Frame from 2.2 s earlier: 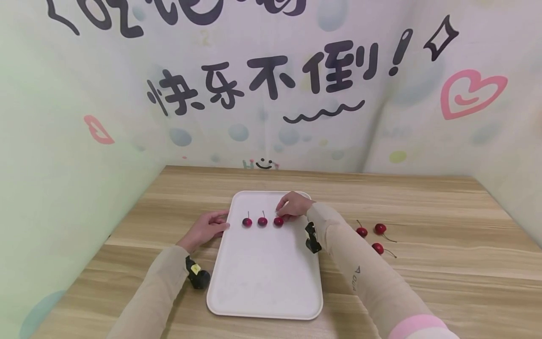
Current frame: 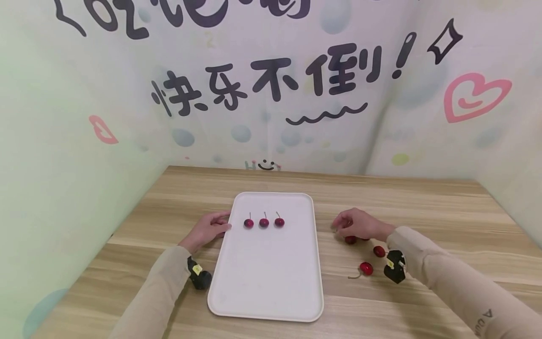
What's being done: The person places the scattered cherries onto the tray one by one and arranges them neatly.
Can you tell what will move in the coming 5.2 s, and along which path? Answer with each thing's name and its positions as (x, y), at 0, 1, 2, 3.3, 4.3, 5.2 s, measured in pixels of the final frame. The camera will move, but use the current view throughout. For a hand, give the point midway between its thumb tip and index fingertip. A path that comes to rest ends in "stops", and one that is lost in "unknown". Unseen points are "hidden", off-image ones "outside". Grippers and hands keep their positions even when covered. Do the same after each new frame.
red cherry with stem: (350, 239) (349, 239) (349, 239) (342, 238) (305, 229) (297, 226)
right hand: (334, 230) (334, 234) (334, 235) (332, 223) (300, 215) (293, 213)

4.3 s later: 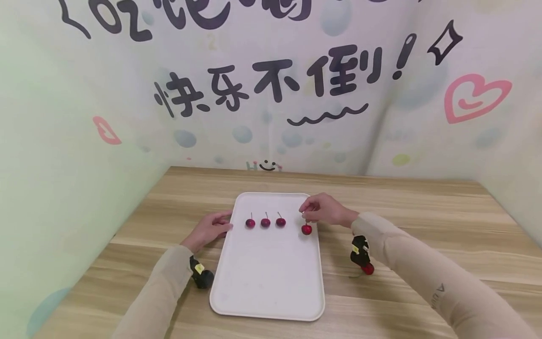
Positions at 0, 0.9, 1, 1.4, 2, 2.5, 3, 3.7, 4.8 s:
red cherry with stem: (307, 229) (298, 226) (297, 225) (298, 224) (297, 223) (297, 224) (296, 224) stops
right hand: (301, 215) (295, 213) (295, 213) (294, 212) (295, 213) (294, 214) (295, 213) (316, 208) (354, 230)

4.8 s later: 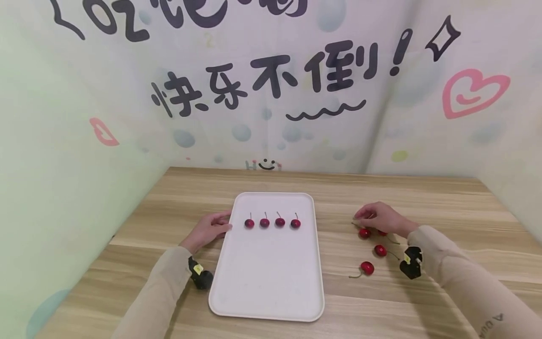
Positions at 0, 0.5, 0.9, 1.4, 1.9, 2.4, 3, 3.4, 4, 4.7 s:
red cherry with stem: (364, 233) (364, 233) (364, 228) (367, 226) (367, 224) (364, 226) (360, 227) (351, 228) (319, 231) (263, 246)
right hand: (356, 220) (352, 219) (351, 220) (351, 219) (352, 218) (350, 215) (348, 213) (344, 212) (314, 215) (263, 229)

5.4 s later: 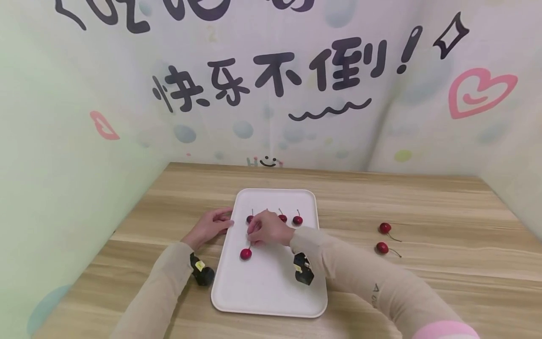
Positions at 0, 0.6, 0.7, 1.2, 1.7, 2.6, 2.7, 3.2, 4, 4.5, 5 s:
right hand: (247, 237) (248, 237) (249, 237) (248, 237) (247, 237) (303, 222) (313, 221) (353, 220) (389, 221) (390, 232) (386, 233)

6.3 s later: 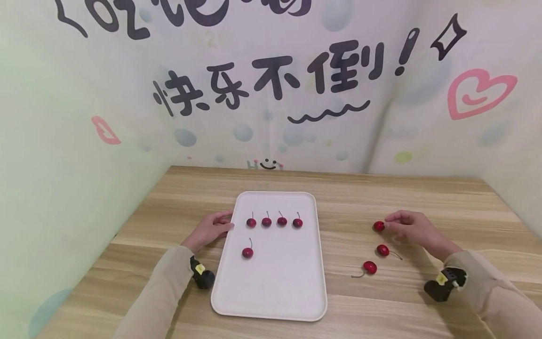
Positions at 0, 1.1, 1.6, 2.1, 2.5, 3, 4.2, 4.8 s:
red cherry with stem: (379, 226) (379, 227) (369, 232) (348, 237) (330, 239) (308, 240) (273, 249) (265, 255)
right hand: (384, 222) (378, 215) (363, 219) (345, 223) (330, 227) (309, 229) (269, 238) (264, 241)

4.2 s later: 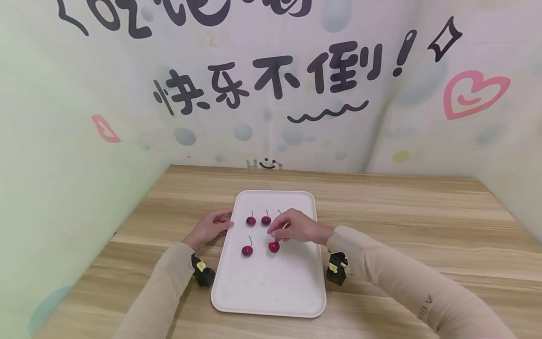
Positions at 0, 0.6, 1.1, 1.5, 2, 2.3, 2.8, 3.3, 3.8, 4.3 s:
right hand: (269, 235) (264, 239) (263, 240) (263, 238) (263, 238) (264, 239) (264, 240) (264, 240) (269, 236) (303, 235)

